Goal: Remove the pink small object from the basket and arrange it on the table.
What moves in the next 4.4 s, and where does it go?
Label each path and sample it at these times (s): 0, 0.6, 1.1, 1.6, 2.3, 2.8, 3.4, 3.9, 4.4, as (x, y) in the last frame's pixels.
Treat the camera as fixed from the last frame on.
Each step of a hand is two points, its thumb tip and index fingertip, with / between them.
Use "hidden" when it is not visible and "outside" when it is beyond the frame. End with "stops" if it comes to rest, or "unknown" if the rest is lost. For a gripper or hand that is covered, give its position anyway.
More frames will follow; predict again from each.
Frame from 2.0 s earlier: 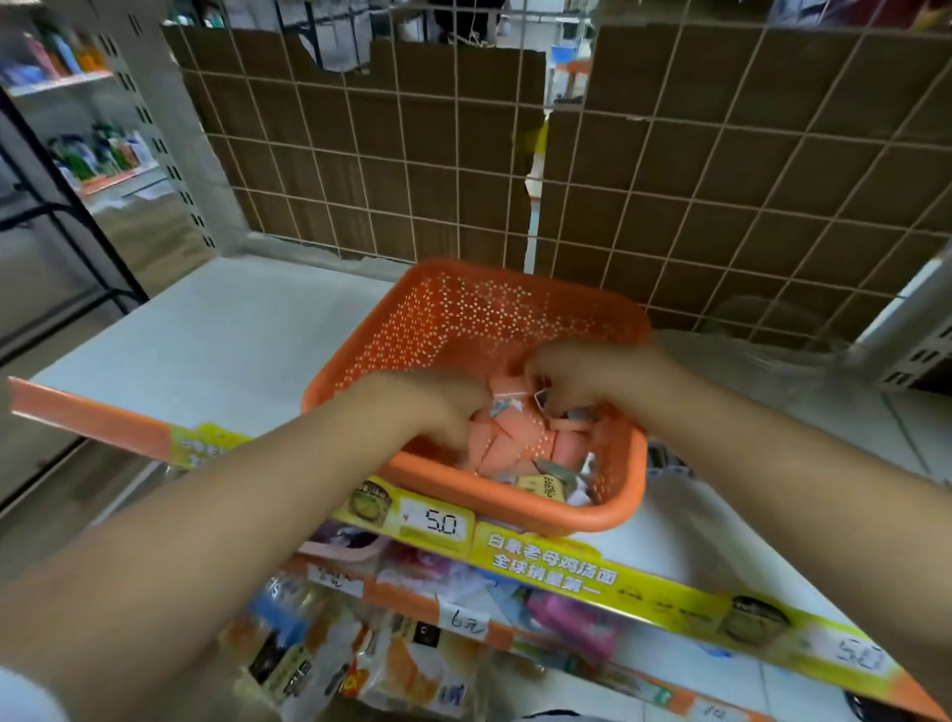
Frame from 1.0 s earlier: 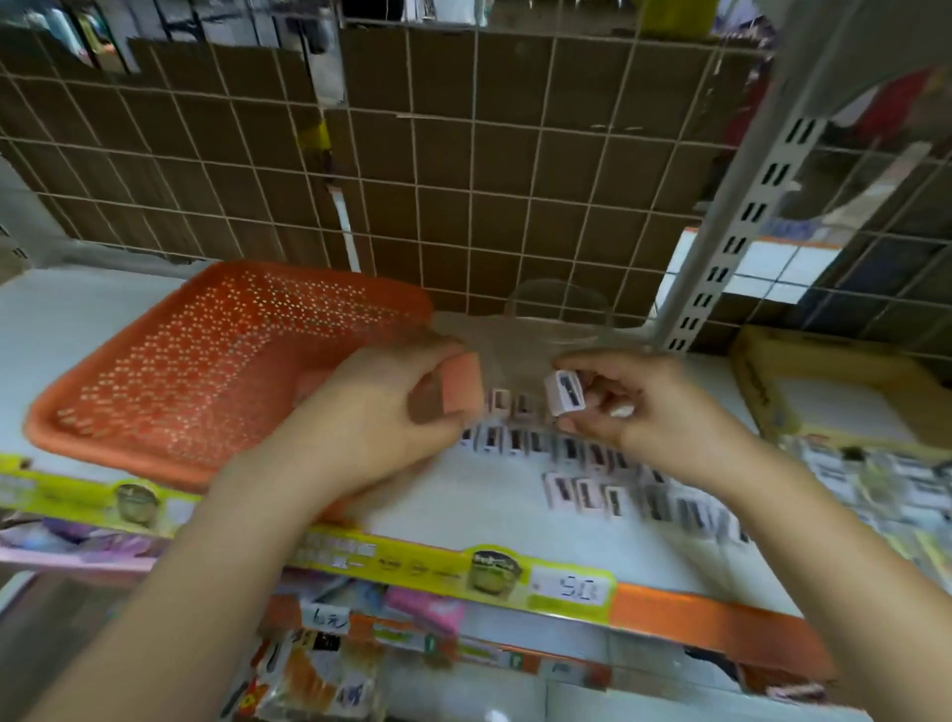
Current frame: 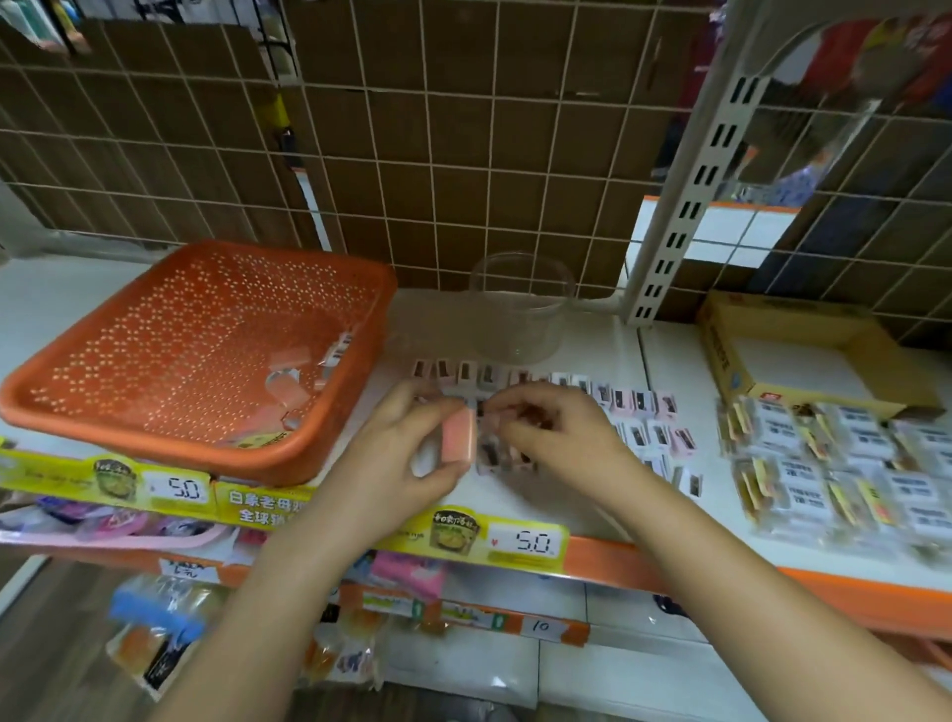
pink eraser: (458, 436) (812, 457) outside outside outside stops
left hand: (472, 465)/(469, 408) (777, 488)/(731, 408) outside outside outside (620, 559)/(562, 485) (203, 465)/(165, 419) (204, 406)/(207, 380) (276, 370)/(286, 344)
right hand: (487, 420)/(478, 406) (807, 453)/(824, 424) outside outside outside (701, 529)/(671, 482) (324, 403)/(309, 357) unknown

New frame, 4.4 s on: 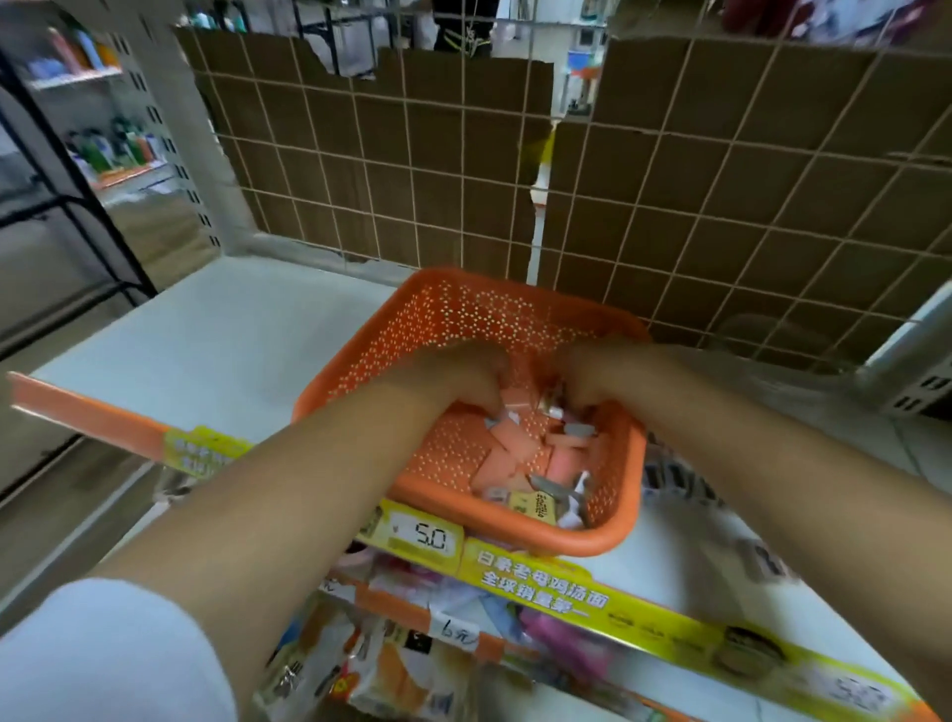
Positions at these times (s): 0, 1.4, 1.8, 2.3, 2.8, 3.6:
pink eraser: hidden (894, 525) outside outside outside outside
left hand: (495, 413)/(497, 384) (935, 574)/(864, 504) outside outside outside outside
right hand: (574, 413)/(551, 390) outside outside outside outside outside

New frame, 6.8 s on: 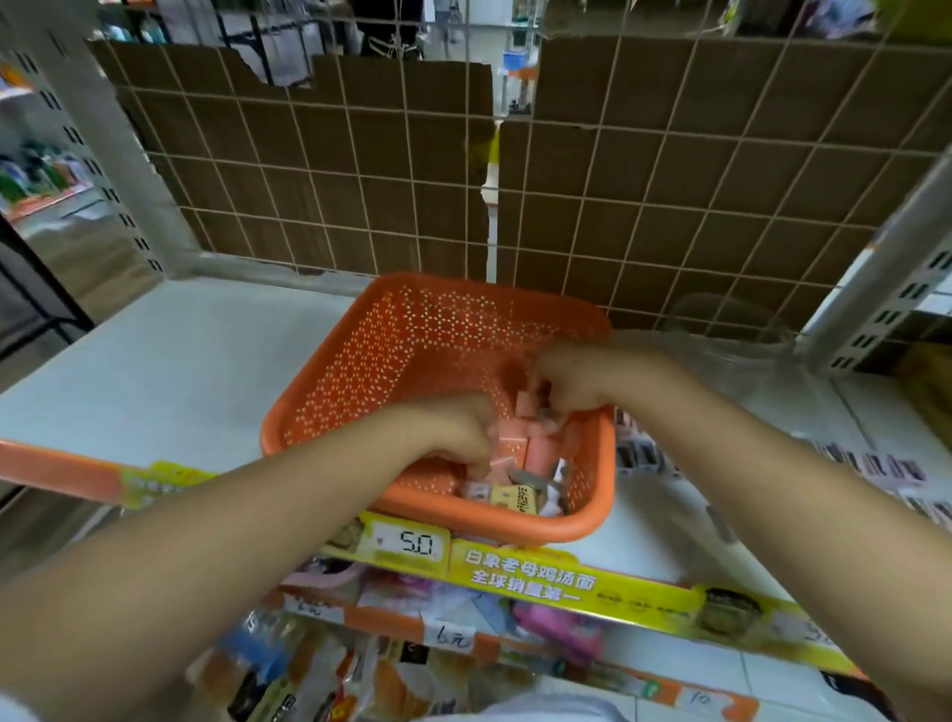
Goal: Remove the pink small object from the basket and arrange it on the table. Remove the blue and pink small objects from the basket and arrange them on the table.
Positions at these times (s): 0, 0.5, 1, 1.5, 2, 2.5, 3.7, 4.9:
pink eraser: hidden (494, 410) (684, 405) outside outside outside outside hidden
blue eraser: hidden (550, 372) (775, 412) outside outside outside outside outside
left hand: (481, 478)/(492, 459) (481, 406)/(520, 384) (682, 446)/(725, 369) outside outside outside outside outside
right hand: (546, 417)/(531, 410) (563, 373)/(550, 350) (793, 451)/(778, 386) outside outside outside outside outside

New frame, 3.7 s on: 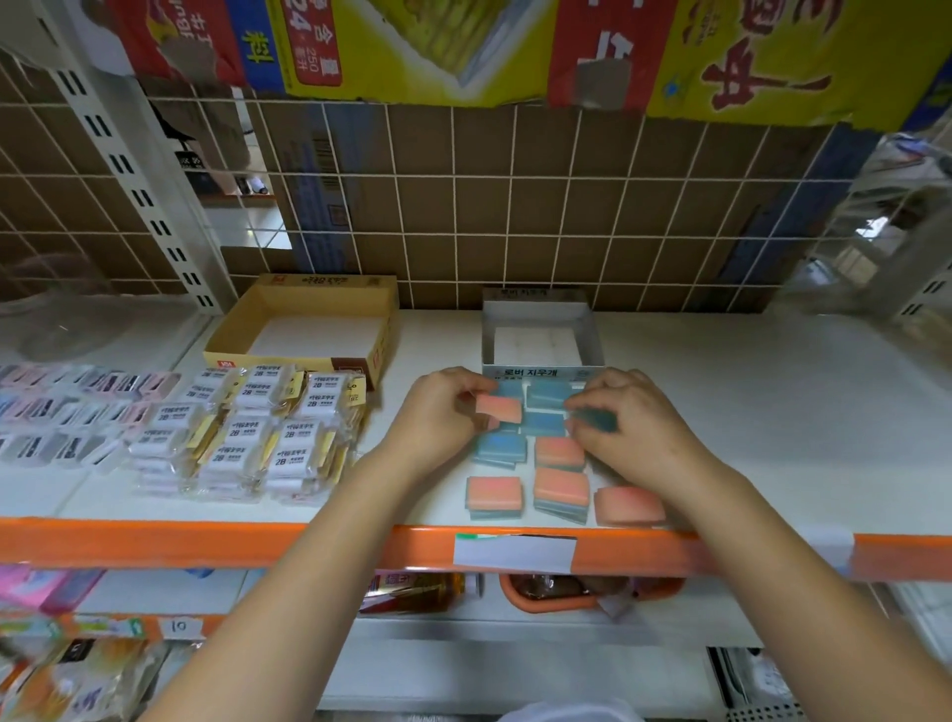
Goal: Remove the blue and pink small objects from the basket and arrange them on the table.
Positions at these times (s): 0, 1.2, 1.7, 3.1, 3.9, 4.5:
pink eraser: (559, 453) (559, 453) (614, 453) hidden hidden hidden
pink eraser: (498, 406) hidden (574, 453) hidden hidden hidden
left hand: (498, 421)/(498, 382) (642, 500)/(646, 448) (601, 466)/(584, 429) outside outside outside
right hand: (565, 414)/(558, 391) (682, 441)/(644, 421) (646, 430)/(613, 408) outside outside outside

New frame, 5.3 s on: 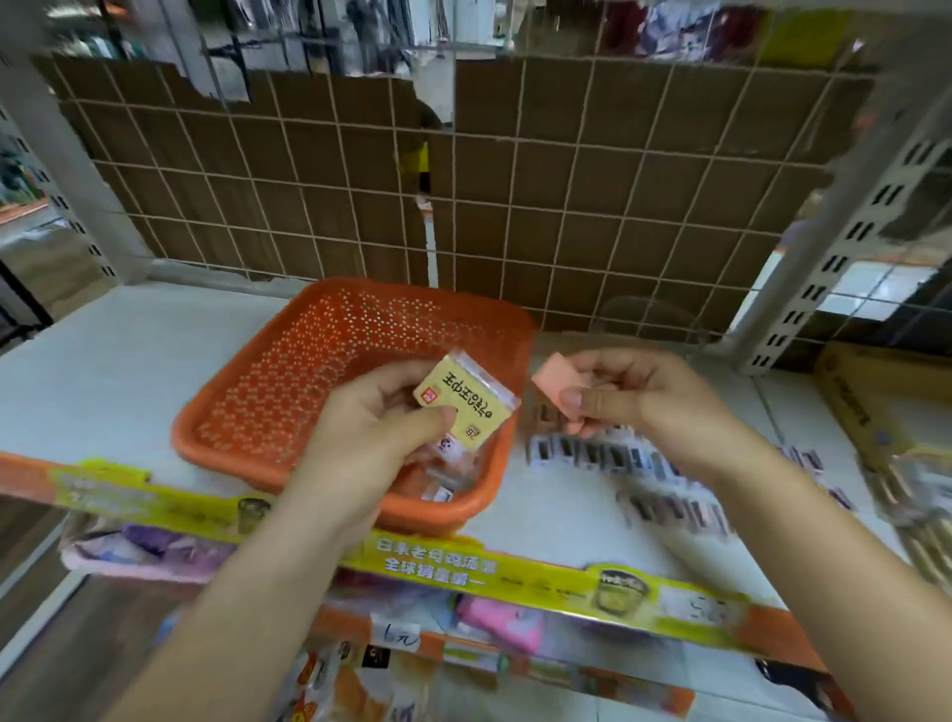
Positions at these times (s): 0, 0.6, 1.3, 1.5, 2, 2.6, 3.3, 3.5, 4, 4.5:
wrapped white eraser with yellow label: (466, 402) (882, 523) outside outside outside outside outside outside (949, 485) hidden
pink eraser: (559, 383) outside outside outside outside hidden hidden hidden hidden hidden
left hand: (448, 414)/(462, 377) (872, 538)/(892, 500) outside outside outside outside outside outside/(944, 480) (902, 485)/(877, 450) (794, 506)/(730, 465)
right hand: (559, 406)/(545, 370) outside outside outside outside outside outside outside outside/(923, 443) (811, 470)/(764, 439)

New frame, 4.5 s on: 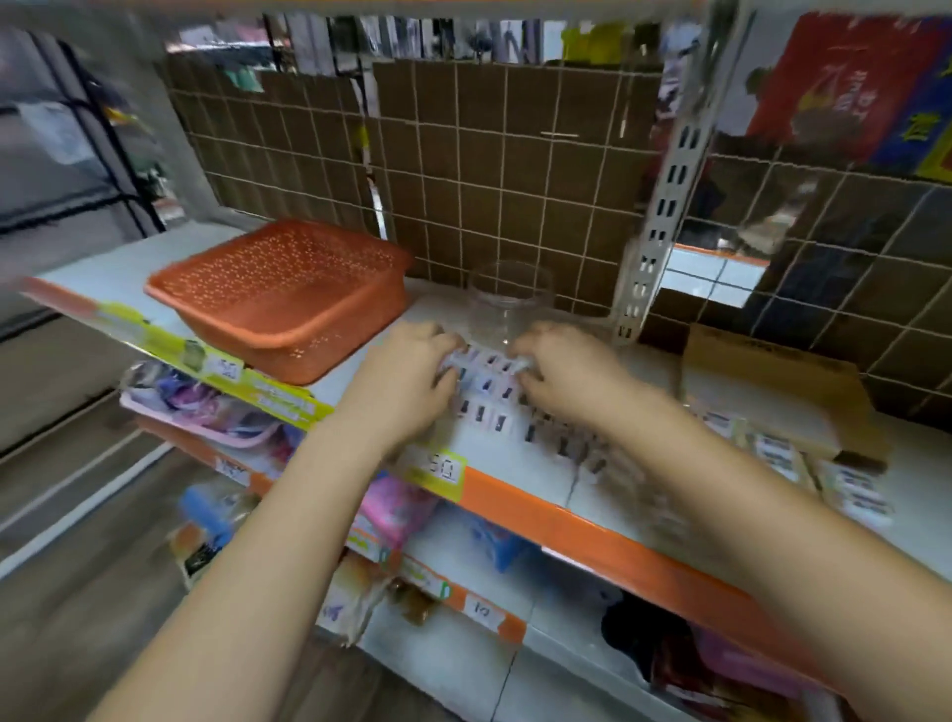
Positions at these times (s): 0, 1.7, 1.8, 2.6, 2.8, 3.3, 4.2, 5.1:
pink eraser: hidden hidden hidden (253, 259) (280, 274) (516, 368) outside outside
pink eraser: hidden hidden hidden (323, 273) (370, 299) (620, 398) outside outside

